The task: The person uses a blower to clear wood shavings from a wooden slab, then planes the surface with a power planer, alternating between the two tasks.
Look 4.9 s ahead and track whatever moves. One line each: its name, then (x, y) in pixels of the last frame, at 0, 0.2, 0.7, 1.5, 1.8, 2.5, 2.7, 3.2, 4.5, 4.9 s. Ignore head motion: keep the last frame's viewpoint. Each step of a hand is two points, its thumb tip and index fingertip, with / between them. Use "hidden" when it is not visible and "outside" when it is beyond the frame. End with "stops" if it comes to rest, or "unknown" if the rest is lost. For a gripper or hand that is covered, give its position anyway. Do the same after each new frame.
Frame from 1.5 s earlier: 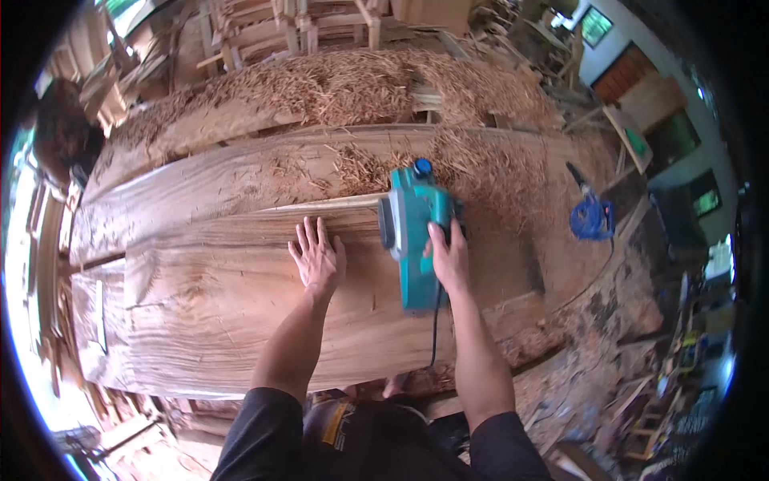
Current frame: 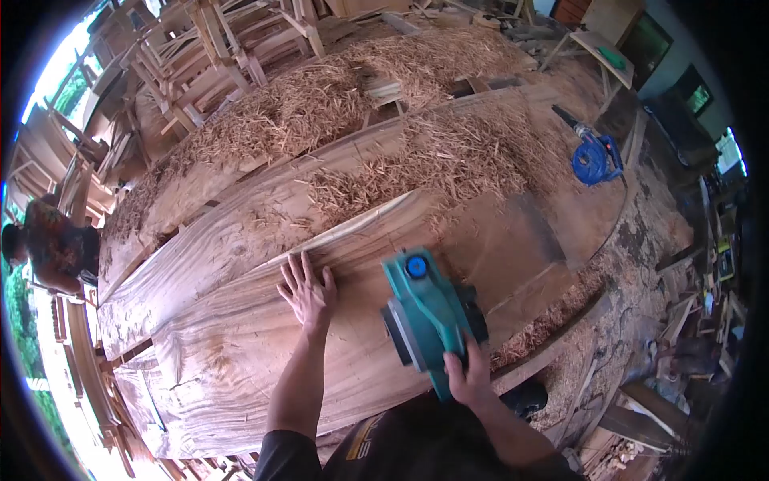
teal electric power planer: (431, 319) (399, 245) (462, 363) (417, 281) (459, 367) (419, 291) (447, 360) (395, 252) (461, 369) (412, 267)
right hand: (445, 356)/(456, 332) (406, 247)/(411, 231) (482, 410)/(488, 384) (438, 285)/(435, 275) (484, 412)/(486, 394) (437, 310)/(440, 290) (473, 408)/(477, 387) (406, 250)/(409, 240) (484, 412)/(486, 392) (433, 273)/(432, 272)

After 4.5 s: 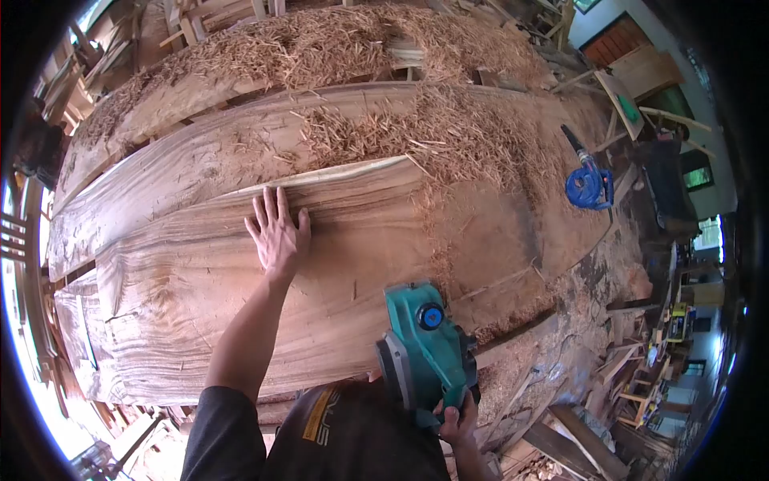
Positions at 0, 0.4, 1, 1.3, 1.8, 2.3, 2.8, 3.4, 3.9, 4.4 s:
teal electric power planer: (427, 351) (406, 229) (427, 356) (410, 264) (410, 307) (392, 245) (418, 351) (398, 203) (428, 357) (396, 172)
right hand: (445, 401)/(448, 380) (429, 241)/(424, 241) (453, 406)/(449, 391) (438, 292)/(431, 291) (434, 351)/(433, 335) (409, 263)/(411, 254) (433, 406)/(442, 382) (412, 196)/(411, 196) (446, 410)/(447, 396) (409, 172)/(412, 168)

